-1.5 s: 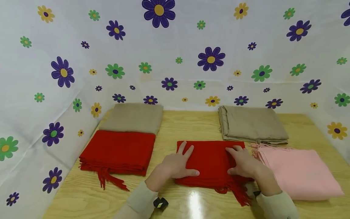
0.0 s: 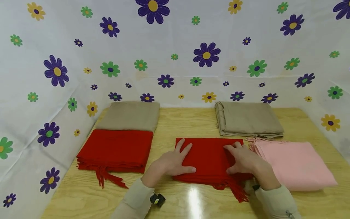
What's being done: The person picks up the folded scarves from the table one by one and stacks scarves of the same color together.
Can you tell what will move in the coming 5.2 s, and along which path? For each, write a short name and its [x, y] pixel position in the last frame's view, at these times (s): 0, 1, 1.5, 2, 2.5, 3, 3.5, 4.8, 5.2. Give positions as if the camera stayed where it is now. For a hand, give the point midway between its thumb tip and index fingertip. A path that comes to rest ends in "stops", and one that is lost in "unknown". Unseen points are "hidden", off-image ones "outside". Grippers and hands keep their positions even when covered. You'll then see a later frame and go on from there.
folded red fringed scarf: [116, 150] [116, 150] [116, 150] [119, 149] [119, 149] [121, 152] [123, 155] [143, 153] [153, 149]
left hand: [187, 154] [128, 137] [106, 138] [103, 143] [104, 144] [107, 148] [110, 148] [132, 147] [140, 144]
right hand: [216, 157] [165, 156] [144, 153] [137, 150] [142, 150] [141, 153] [143, 150] [152, 144] [163, 140]

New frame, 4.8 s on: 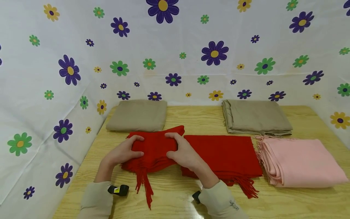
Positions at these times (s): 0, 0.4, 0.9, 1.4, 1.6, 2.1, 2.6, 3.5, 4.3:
folded red fringed scarf: [154, 149] [163, 145] [177, 143] [197, 142] [206, 146] [219, 147] [220, 151] [218, 152] [223, 154]
left hand: [141, 144] [149, 141] [158, 136] [174, 134] [182, 138] [193, 137] [195, 143] [187, 146] [191, 147]
right hand: [161, 141] [172, 137] [190, 136] [212, 133] [220, 136] [233, 136] [236, 147] [234, 153] [238, 156]

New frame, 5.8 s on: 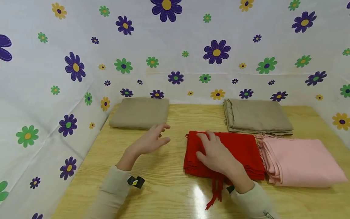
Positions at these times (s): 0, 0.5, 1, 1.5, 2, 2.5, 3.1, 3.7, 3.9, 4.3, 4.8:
folded smooth beige scarf: [142, 113] [142, 113] [142, 113] [143, 113] [143, 113] [144, 116] [145, 117] [146, 122] [147, 129] stops
left hand: [165, 131] [132, 114] [130, 115] [130, 117] [129, 118] [127, 119] [127, 118] [132, 121] [134, 128] [135, 121] [133, 122]
right hand: [191, 141] [158, 131] [154, 128] [155, 127] [153, 128] [154, 130] [157, 125] [162, 118] [160, 122] stops

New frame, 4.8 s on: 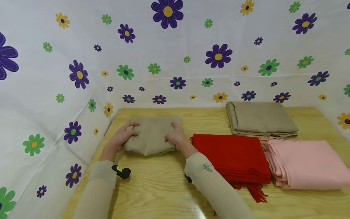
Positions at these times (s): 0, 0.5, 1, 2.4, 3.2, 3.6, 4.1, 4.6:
folded smooth beige scarf: [153, 134] [151, 136] [148, 142] [156, 152] stops
left hand: [136, 127] [134, 127] [133, 132] [139, 143] [146, 144] stops
right hand: [164, 129] [164, 130] [163, 136] [169, 145] [163, 154] [164, 156] [163, 157] [164, 159]

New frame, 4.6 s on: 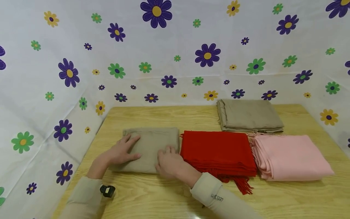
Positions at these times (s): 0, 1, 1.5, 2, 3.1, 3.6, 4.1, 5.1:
folded beige scarf with layered edges: [249, 116] [249, 116] [249, 116] [250, 116] [246, 114] [242, 108] [235, 105] [215, 105]
left hand: [137, 143] [194, 109] [212, 111] [226, 115] [225, 111] [218, 105] [209, 102] [187, 102]
right hand: [155, 156] [220, 97] [251, 106] [255, 117] [251, 109] [248, 102] [240, 99] [224, 100]

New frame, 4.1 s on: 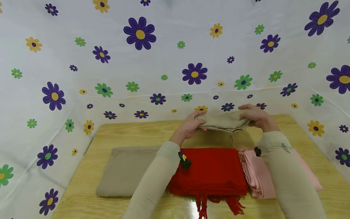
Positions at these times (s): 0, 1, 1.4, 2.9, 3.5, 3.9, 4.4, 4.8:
folded beige scarf with layered edges: [224, 120] [202, 123] [190, 127] [155, 152] [137, 156] [129, 160] [129, 163] [128, 165]
left hand: [199, 116] [176, 119] [164, 123] [130, 144] [113, 146] [106, 149] [108, 151] [108, 152]
right hand: [229, 112] [213, 115] [203, 121] [176, 151] [160, 157] [149, 163] [146, 166] [145, 168]

